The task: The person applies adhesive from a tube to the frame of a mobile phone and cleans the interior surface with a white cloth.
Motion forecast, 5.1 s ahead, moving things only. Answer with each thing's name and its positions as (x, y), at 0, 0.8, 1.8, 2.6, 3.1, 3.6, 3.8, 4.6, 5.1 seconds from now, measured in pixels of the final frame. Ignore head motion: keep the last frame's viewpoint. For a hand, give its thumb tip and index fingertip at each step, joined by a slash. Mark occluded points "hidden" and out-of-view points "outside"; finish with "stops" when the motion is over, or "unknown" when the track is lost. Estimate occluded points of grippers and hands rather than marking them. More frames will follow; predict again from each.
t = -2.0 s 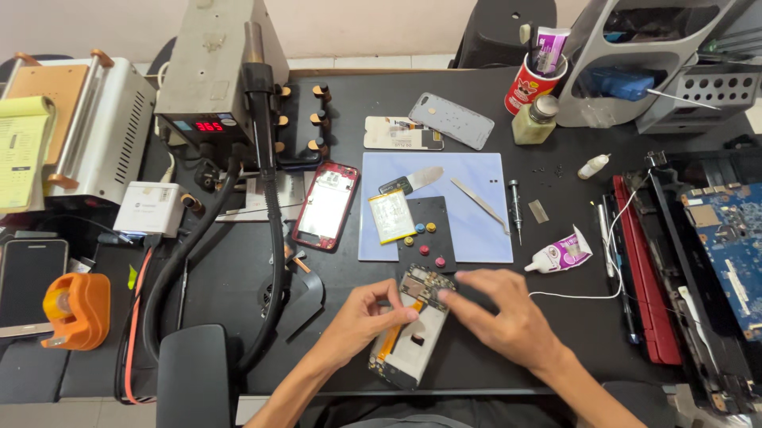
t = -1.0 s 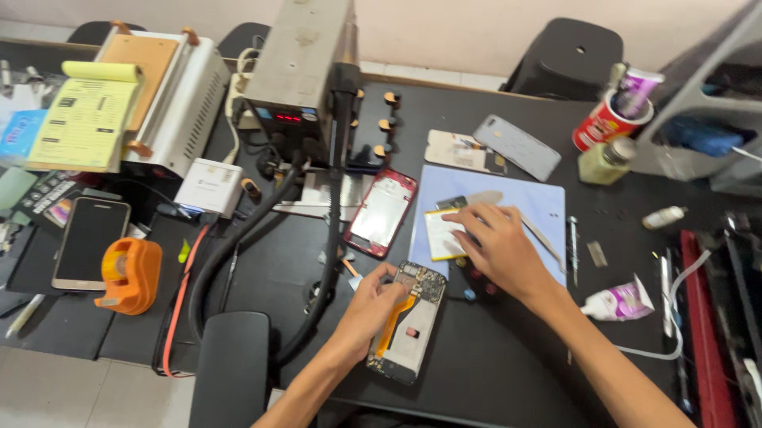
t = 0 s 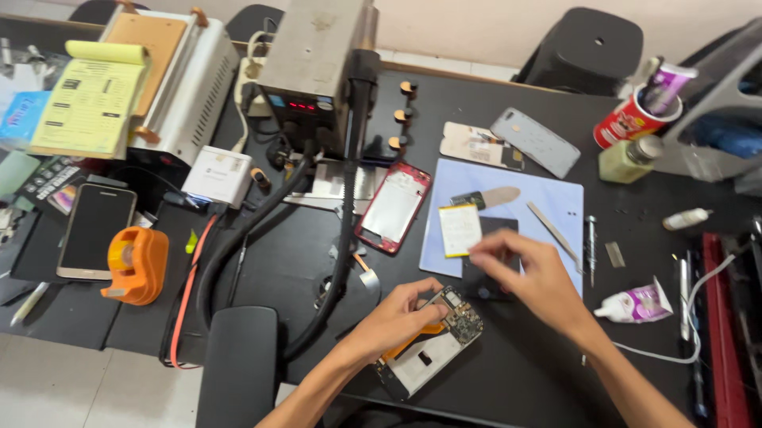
grey phone frame with circuit board: (429, 345) (450, 365) (449, 364) (458, 348) (470, 354) (465, 355) (467, 356) (562, 412) (562, 359)
left hand: (448, 309)/(452, 308) (470, 331)/(475, 333) (472, 332)/(473, 337) (464, 306)/(469, 311) (478, 331)/(487, 319) (475, 328)/(482, 320) (475, 329)/(482, 322) (555, 414)/outside (546, 366)/(624, 367)
right hand: (480, 262)/(476, 252) (493, 329)/(487, 317) (490, 333)/(480, 319) (499, 320)/(490, 292) (503, 325)/(502, 294) (496, 323)/(499, 289) (498, 325)/(500, 289) (573, 344)/(557, 320) (637, 321)/(650, 284)

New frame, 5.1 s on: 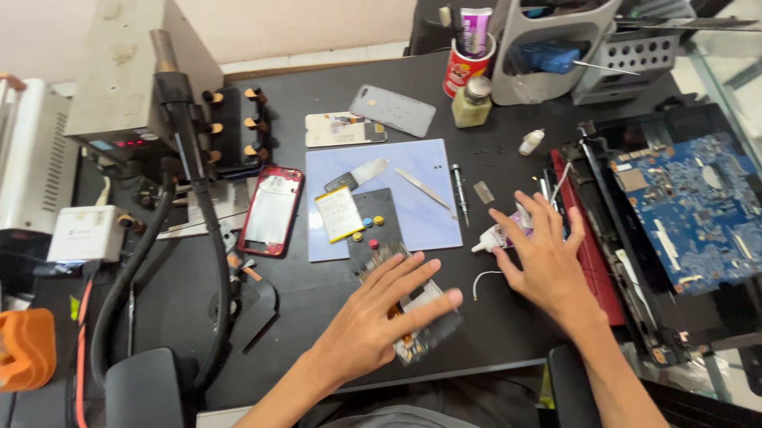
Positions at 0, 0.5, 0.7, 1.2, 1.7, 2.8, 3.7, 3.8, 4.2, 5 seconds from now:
grey phone frame with circuit board: (411, 307) (351, 305) (357, 317) (368, 327) (358, 327) (343, 310) (366, 318) (366, 320) (363, 319) (356, 314)
white and purple adhesive tube: (506, 231) (457, 270) (419, 304) (421, 329) (394, 298) (401, 269) (487, 246) (489, 243) (456, 270) (449, 249)
small white tube cap: (477, 248) (420, 265) (397, 272) (390, 306) (368, 293) (345, 274) hidden hidden hidden hidden
left hand: (406, 317)/(453, 296) (355, 283)/(331, 233) (367, 288)/(366, 260) (385, 302)/(386, 307) (362, 284)/(363, 295) (336, 264)/(340, 308) (373, 294)/(354, 234) (372, 296)/(342, 232) (370, 296)/(367, 248) (364, 291)/(357, 246)
right hand: (496, 250)/(496, 215) (445, 271)/(452, 250) (410, 292)/(401, 282) (404, 313)/(406, 309) (376, 312)/(388, 285) (391, 285)/(391, 255) (470, 249)/(474, 233) (467, 246)/(475, 224) (447, 265)/(437, 254) (448, 277)/(442, 273)

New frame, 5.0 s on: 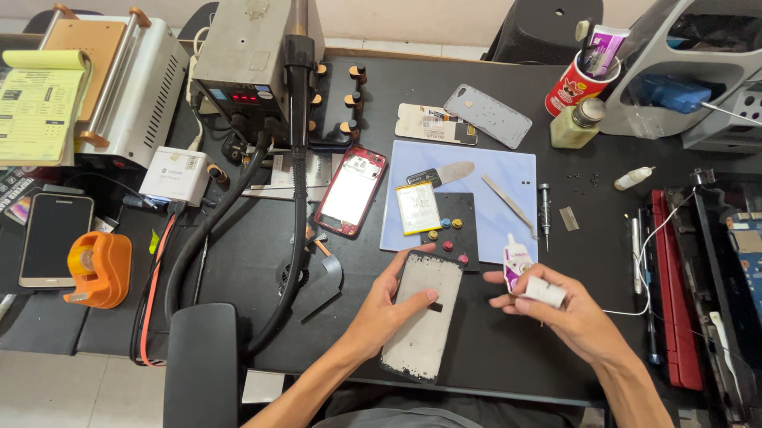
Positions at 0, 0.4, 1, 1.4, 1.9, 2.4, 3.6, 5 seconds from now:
grey phone frame with circuit board: (421, 316) (420, 320) (421, 319) (419, 319) (415, 331) (416, 340) (428, 259) (443, 261)
white and purple adhesive tube: (525, 272) (518, 260) (519, 257) (522, 261) (512, 268) (509, 270) (476, 203) (461, 233)
left hand: (436, 296)/(433, 248) (433, 301)/(435, 251) (430, 291)/(434, 258) (426, 289)/(429, 256) (424, 278)/(429, 284) (423, 283)/(419, 299) (406, 216)/(444, 219) (438, 270)/(446, 219)
right hand: (519, 301)/(513, 295) (520, 283)/(501, 276) (526, 272)/(526, 264) (526, 273)/(527, 277) (509, 286)/(508, 277) (507, 296)/(507, 279) (491, 227)/(480, 212) (447, 244)/(446, 224)

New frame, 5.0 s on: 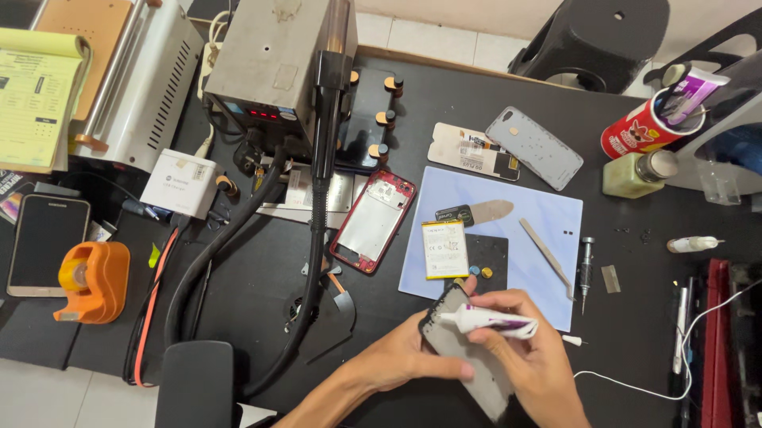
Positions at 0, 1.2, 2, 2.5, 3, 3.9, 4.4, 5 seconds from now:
grey phone frame with circuit board: (470, 354) (446, 370) (454, 364) (454, 366) (453, 367) (459, 377) stops
white and purple adhesive tube: (494, 321) (513, 331) (498, 305) (506, 303) (533, 304) (504, 325) stops
left hand: (465, 372)/(476, 295) (426, 378)/(474, 352) (442, 370)/(484, 336) (442, 369)/(487, 336) (438, 368)/(491, 327) (449, 382)/(484, 362) stops
right hand: (476, 333)/(477, 305) (488, 336)/(481, 301) (501, 313)/(500, 293) (509, 302)/(500, 291) (524, 307)/(533, 283) (486, 311)/(506, 326) stops

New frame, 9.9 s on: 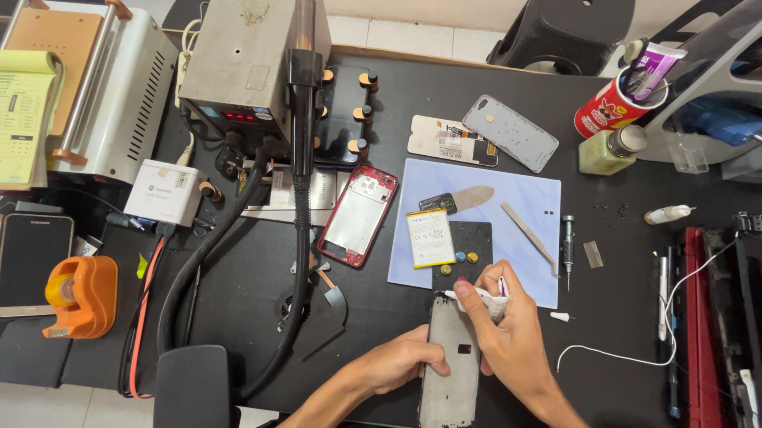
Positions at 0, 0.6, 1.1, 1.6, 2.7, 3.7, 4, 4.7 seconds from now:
white and purple adhesive tube: (486, 301) (481, 305) (480, 306) (480, 307) (477, 312) (474, 316) stops
right hand: (460, 287)/(488, 301) (456, 290)/(482, 302) (455, 294)/(482, 305) (454, 295)/(482, 306) (451, 299)/(478, 312) (447, 305)/(477, 316) (444, 307)/(476, 318) (441, 310)/(474, 319)

